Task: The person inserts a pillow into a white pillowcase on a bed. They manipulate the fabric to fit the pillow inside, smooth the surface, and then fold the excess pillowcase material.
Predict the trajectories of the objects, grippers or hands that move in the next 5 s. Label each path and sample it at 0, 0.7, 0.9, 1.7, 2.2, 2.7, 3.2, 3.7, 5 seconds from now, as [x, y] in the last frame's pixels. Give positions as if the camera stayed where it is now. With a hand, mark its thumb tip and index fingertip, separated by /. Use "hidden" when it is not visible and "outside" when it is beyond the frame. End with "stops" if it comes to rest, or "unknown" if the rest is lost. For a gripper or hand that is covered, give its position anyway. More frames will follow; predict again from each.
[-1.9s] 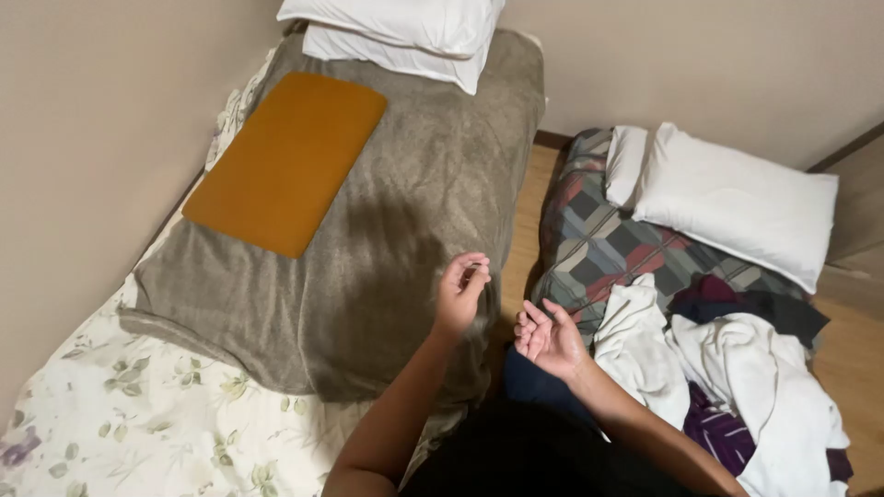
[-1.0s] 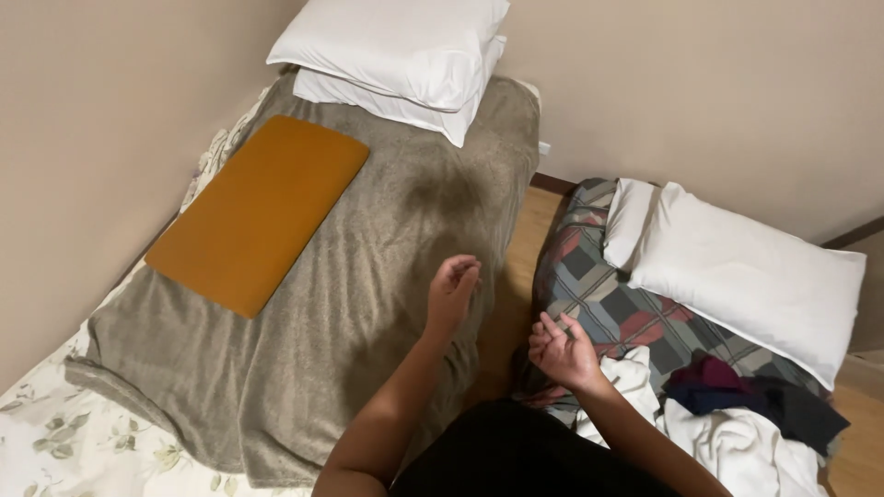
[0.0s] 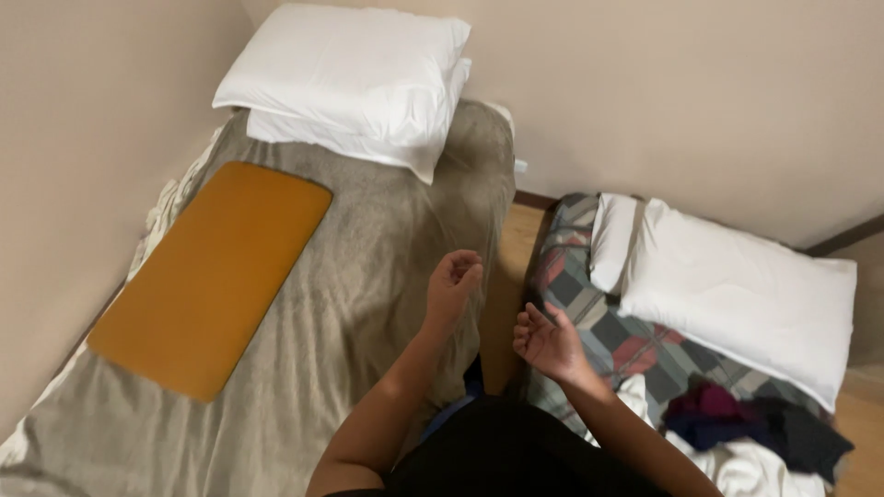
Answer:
white pillowcase: [348, 66] [348, 66] [348, 66] [359, 91] [355, 72] [387, 77] [384, 88] [370, 86] [387, 71]
left hand: [478, 269]/[475, 259] [431, 170]/[426, 167] [416, 157]/[413, 154] [406, 130]/[401, 125] [392, 128]/[389, 122] [402, 103]/[397, 111] [429, 135]/[431, 117] [402, 139]/[403, 119] [388, 111]/[379, 86]
right hand: [547, 304]/[531, 307] [471, 181]/[461, 189] [459, 158]/[450, 169] [415, 144]/[412, 158] [420, 108]/[425, 124] outside/[469, 25] [398, 25]/[414, 61] [376, 17]/[390, 52] [375, 86]/[387, 85]

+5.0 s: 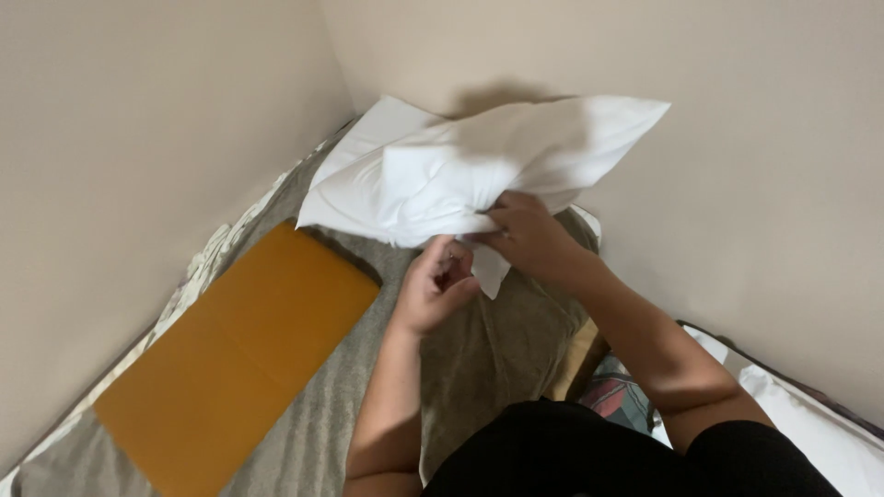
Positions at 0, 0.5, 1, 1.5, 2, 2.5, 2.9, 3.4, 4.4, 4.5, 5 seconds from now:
white pillowcase: [470, 166] [469, 153] [463, 151] [465, 158] [469, 153] [467, 168] [462, 175] [416, 163] [396, 219] [393, 218] [392, 228]
left hand: [482, 277]/[476, 243] [476, 267]/[450, 216] [415, 254]/[406, 237] [442, 252]/[436, 228] [449, 254]/[447, 227] [465, 275]/[468, 250] [483, 316]/[469, 305] [432, 266]/[422, 272] [503, 245]/[476, 259] [491, 260]/[472, 274] [488, 277]/[458, 262]
right hand: [470, 236]/[481, 230] [462, 213]/[469, 209] [490, 198]/[473, 183] [499, 179]/[485, 176] [454, 214]/[456, 201] [499, 228]/[526, 207] [503, 200]/[535, 186] [513, 150]/[480, 127] [481, 188]/[492, 158] [472, 183]/[482, 153] [494, 157]/[514, 171]

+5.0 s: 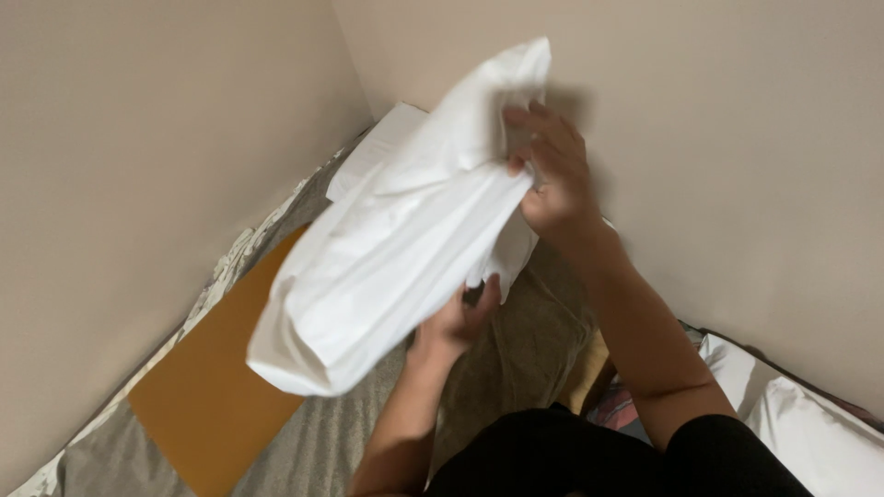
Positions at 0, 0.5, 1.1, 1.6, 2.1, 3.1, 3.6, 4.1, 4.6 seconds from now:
white pillowcase: [407, 232] [410, 246] [422, 210] [433, 214] [377, 232] [369, 251] [336, 228] [348, 238] [353, 270]
white pillow with green print: hidden hidden hidden hidden hidden hidden [453, 209] [452, 196] [480, 206]
left hand: [502, 281]/[473, 266] [500, 286]/[472, 305] [537, 284]/[501, 279] [528, 283]/[516, 260] [506, 248]/[490, 210] [470, 230]/[454, 204] [432, 204]/[402, 182] [465, 211]/[418, 177] [478, 238]/[449, 207]
right hand: [502, 162]/[523, 175] [500, 223]/[521, 227] [502, 216]/[498, 219] [493, 218]/[502, 214] [486, 247]/[481, 240] [489, 202]/[473, 185] [458, 153]/[448, 120] [445, 142]/[439, 135] [498, 160]/[494, 155]

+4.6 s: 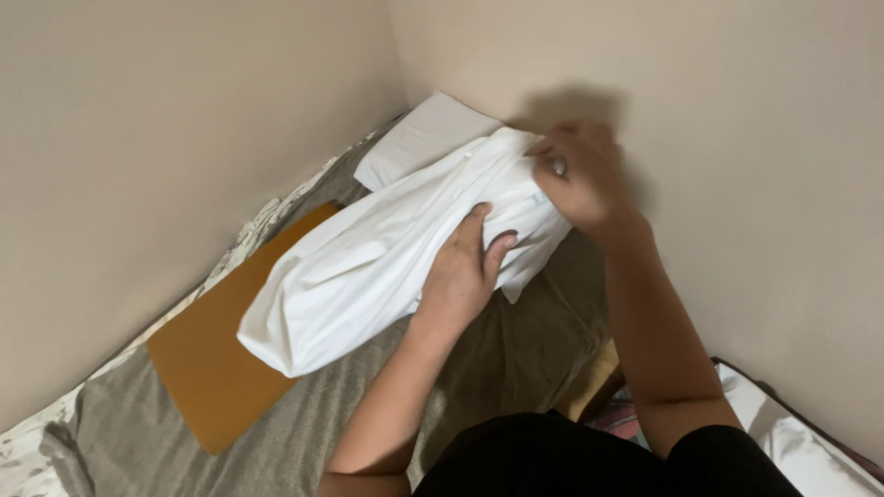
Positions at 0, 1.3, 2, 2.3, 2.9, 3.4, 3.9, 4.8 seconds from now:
white pillowcase: [387, 255] [415, 254] [396, 236] [398, 254] [378, 273] stops
white pillow with green print: [518, 207] [533, 180] [514, 216] [506, 225] [484, 252] [490, 252] [497, 256] [506, 254]
left hand: [513, 237]/[487, 204] [459, 310]/[464, 292] [344, 301]/[395, 272] [364, 300]/[413, 290] [345, 329]/[374, 331] [358, 319]/[394, 307] [418, 343]/[400, 312] [406, 349]/[382, 345]
right hand: [541, 163]/[537, 158] [491, 243]/[503, 191] [539, 230]/[537, 229] [534, 243]/[537, 248] [403, 289]/[426, 322] [409, 288]/[424, 307] [430, 288]/[434, 306] [436, 291]/[434, 310]

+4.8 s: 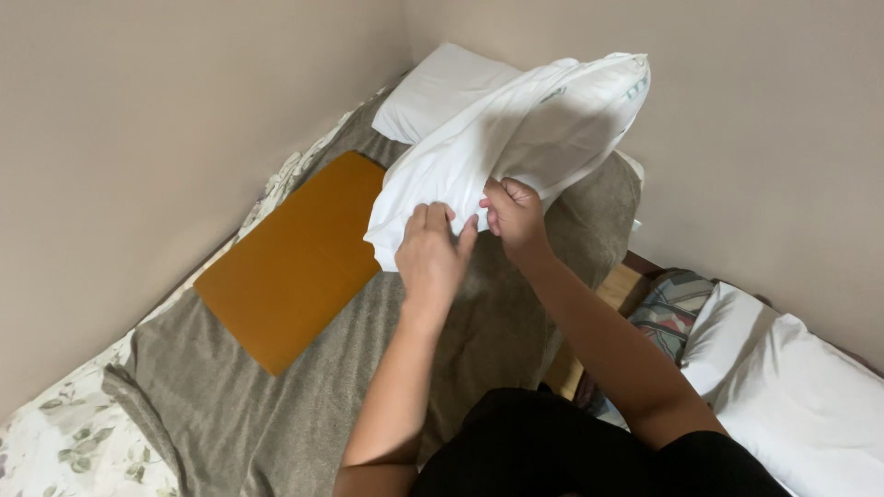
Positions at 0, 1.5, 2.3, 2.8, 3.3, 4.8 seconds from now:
white pillowcase: [445, 159] [474, 130] [470, 136] [488, 99] [452, 106] [419, 161]
white pillow with green print: [559, 135] [556, 173] [561, 126] [550, 112] [521, 108] [464, 190]
left hand: [476, 222]/[453, 222] [453, 167]/[467, 175] [477, 231]/[471, 234] [476, 206]/[463, 188] [491, 182]/[474, 162] [473, 192]/[476, 183]
right hand: [488, 183]/[485, 202] [561, 199]/[564, 222] [577, 130]/[572, 152] [552, 115]/[547, 140] [501, 123]/[496, 149] [503, 165]/[502, 184]

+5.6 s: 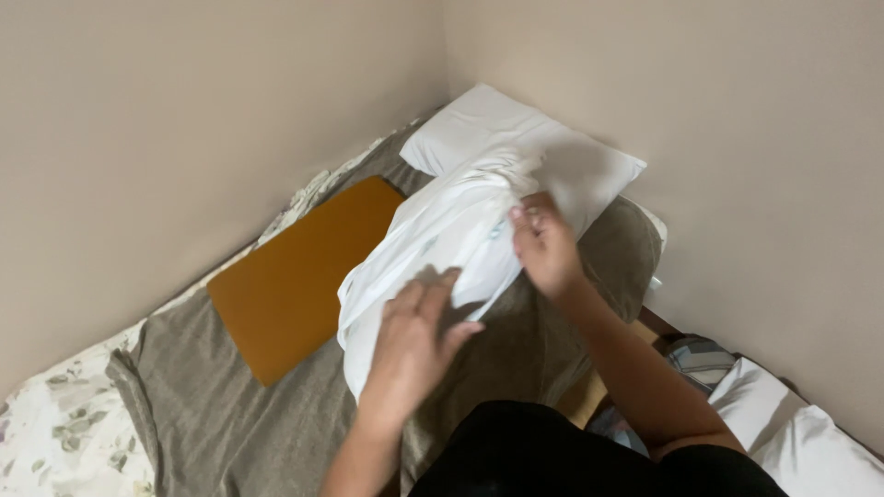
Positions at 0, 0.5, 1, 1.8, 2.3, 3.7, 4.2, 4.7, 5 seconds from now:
white pillowcase: [428, 218] [422, 226] [400, 230] [406, 256] [421, 257] [445, 160] [555, 154] [577, 151] [585, 156]
white pillow with green print: [442, 269] [358, 331] [355, 326] [363, 339] [354, 317] [544, 226] [663, 230] [678, 224] [671, 223]
left hand: [475, 324]/[456, 276] [400, 298]/[386, 294] [366, 334]/[367, 329] [414, 344]/[416, 337] [423, 323]/[424, 314] [406, 214]/[411, 196] [542, 209]/[535, 184] [574, 185]/[563, 191] [556, 187]/[550, 193]
right hand: [517, 213]/[513, 216] [418, 279]/[423, 279] [448, 250]/[447, 254] [435, 356]/[433, 297] [451, 302]/[463, 306] [727, 193]/[737, 197] [606, 187]/[605, 178] [638, 191]/[631, 180] [666, 203]/[659, 180]

